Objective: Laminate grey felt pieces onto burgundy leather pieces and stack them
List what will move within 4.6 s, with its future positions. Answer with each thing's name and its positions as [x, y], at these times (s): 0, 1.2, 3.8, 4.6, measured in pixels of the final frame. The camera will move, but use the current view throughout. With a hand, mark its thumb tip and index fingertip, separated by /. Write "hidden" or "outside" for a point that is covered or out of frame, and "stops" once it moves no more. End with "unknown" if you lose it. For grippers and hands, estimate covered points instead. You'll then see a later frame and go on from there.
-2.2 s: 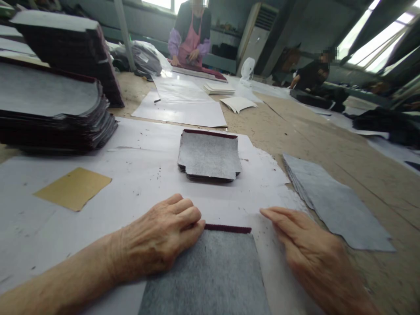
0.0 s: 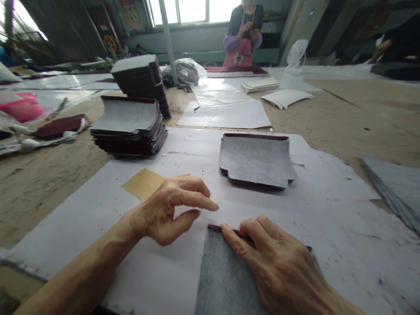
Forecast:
grey felt-backed burgundy leather piece: [243, 284] [234, 280] [293, 234] [253, 163]
left hand: [196, 214]/[219, 217] [203, 275]/[215, 260] [246, 193]/[234, 197] [238, 131]/[237, 135]
right hand: [249, 247]/[224, 228] [250, 246]/[214, 225] [387, 237]/[394, 247] [279, 133]/[282, 137]

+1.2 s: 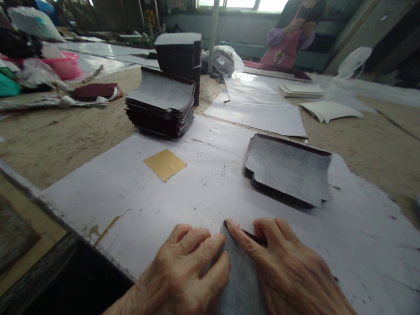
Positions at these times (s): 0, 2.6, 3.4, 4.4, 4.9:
grey felt-backed burgundy leather piece: [243, 284] [355, 272] [290, 170] stops
left hand: [215, 270]/[229, 259] [288, 202]/[264, 202] [274, 134]/[271, 138] [343, 248]/[348, 231] outside
right hand: [268, 256]/[233, 224] outside [321, 146]/[323, 152] outside outside

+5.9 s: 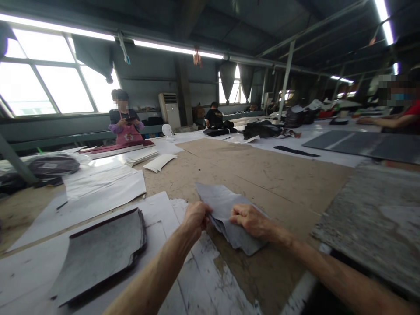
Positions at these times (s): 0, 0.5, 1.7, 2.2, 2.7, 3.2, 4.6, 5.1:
grey felt-backed burgundy leather piece: [233, 214] [237, 232] hidden hidden outside outside outside outside
thin stack of flat grey felt pieces: [233, 220] [236, 236] stops
right hand: [228, 216]/[234, 221] [244, 247]/[250, 250] unknown

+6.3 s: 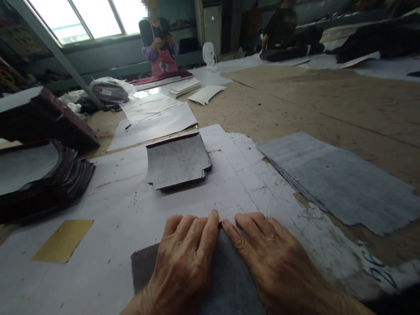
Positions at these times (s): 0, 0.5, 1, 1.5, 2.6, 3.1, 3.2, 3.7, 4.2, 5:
grey felt-backed burgundy leather piece: [210, 280] [207, 290] [203, 289] [197, 291] hidden hidden hidden [193, 304] [176, 311] [171, 302]
left hand: [207, 233]/[220, 214] [181, 250]/[200, 235] [184, 247]/[200, 234] [188, 247]/[200, 234] unknown
right hand: [251, 243]/[226, 225] [252, 245]/[224, 230] [243, 245]/[215, 233] [229, 235]/[209, 229] unknown

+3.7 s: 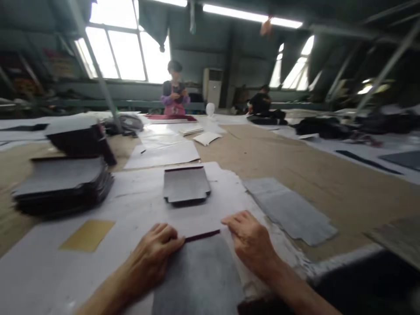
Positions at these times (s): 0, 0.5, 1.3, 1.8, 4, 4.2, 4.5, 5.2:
grey felt-backed burgundy leather piece: [197, 276] [184, 284] [181, 277] [179, 277] hidden [233, 240] [240, 257] [234, 258]
left hand: [172, 246]/[188, 245] [159, 244]/[175, 240] [152, 249]/[166, 247] [149, 248]/[160, 248] unknown
right hand: [227, 227]/[215, 227] [192, 247]/[182, 243] [179, 246]/[169, 252] [179, 249]/[164, 247] [215, 231]/[220, 233] [243, 233]/[246, 234] [249, 220]/[243, 229] [245, 224]/[244, 232]

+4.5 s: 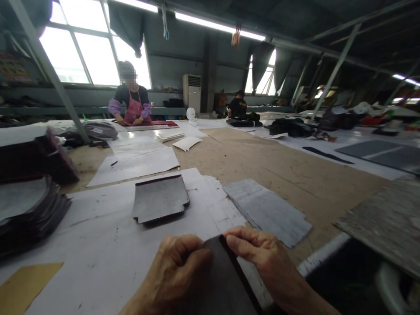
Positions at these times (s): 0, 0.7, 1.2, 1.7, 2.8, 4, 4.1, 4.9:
grey felt-backed burgundy leather piece: [218, 284] [211, 287] [208, 287] [202, 273] [183, 239] [164, 199] [164, 199] [161, 197]
left hand: [209, 249]/[205, 271] [206, 253]/[197, 274] [197, 238]/[195, 252] [183, 225]/[183, 221] [158, 210]/[158, 215] [140, 182]/[139, 184] [139, 183]/[138, 183] [169, 196]/[171, 182]
right hand: [226, 236]/[221, 245] [223, 239]/[222, 249] [222, 242]/[217, 252] [234, 255]/[238, 261] [212, 210]/[214, 224] [179, 171]/[182, 174] [179, 171]/[182, 174] [225, 185]/[223, 186]

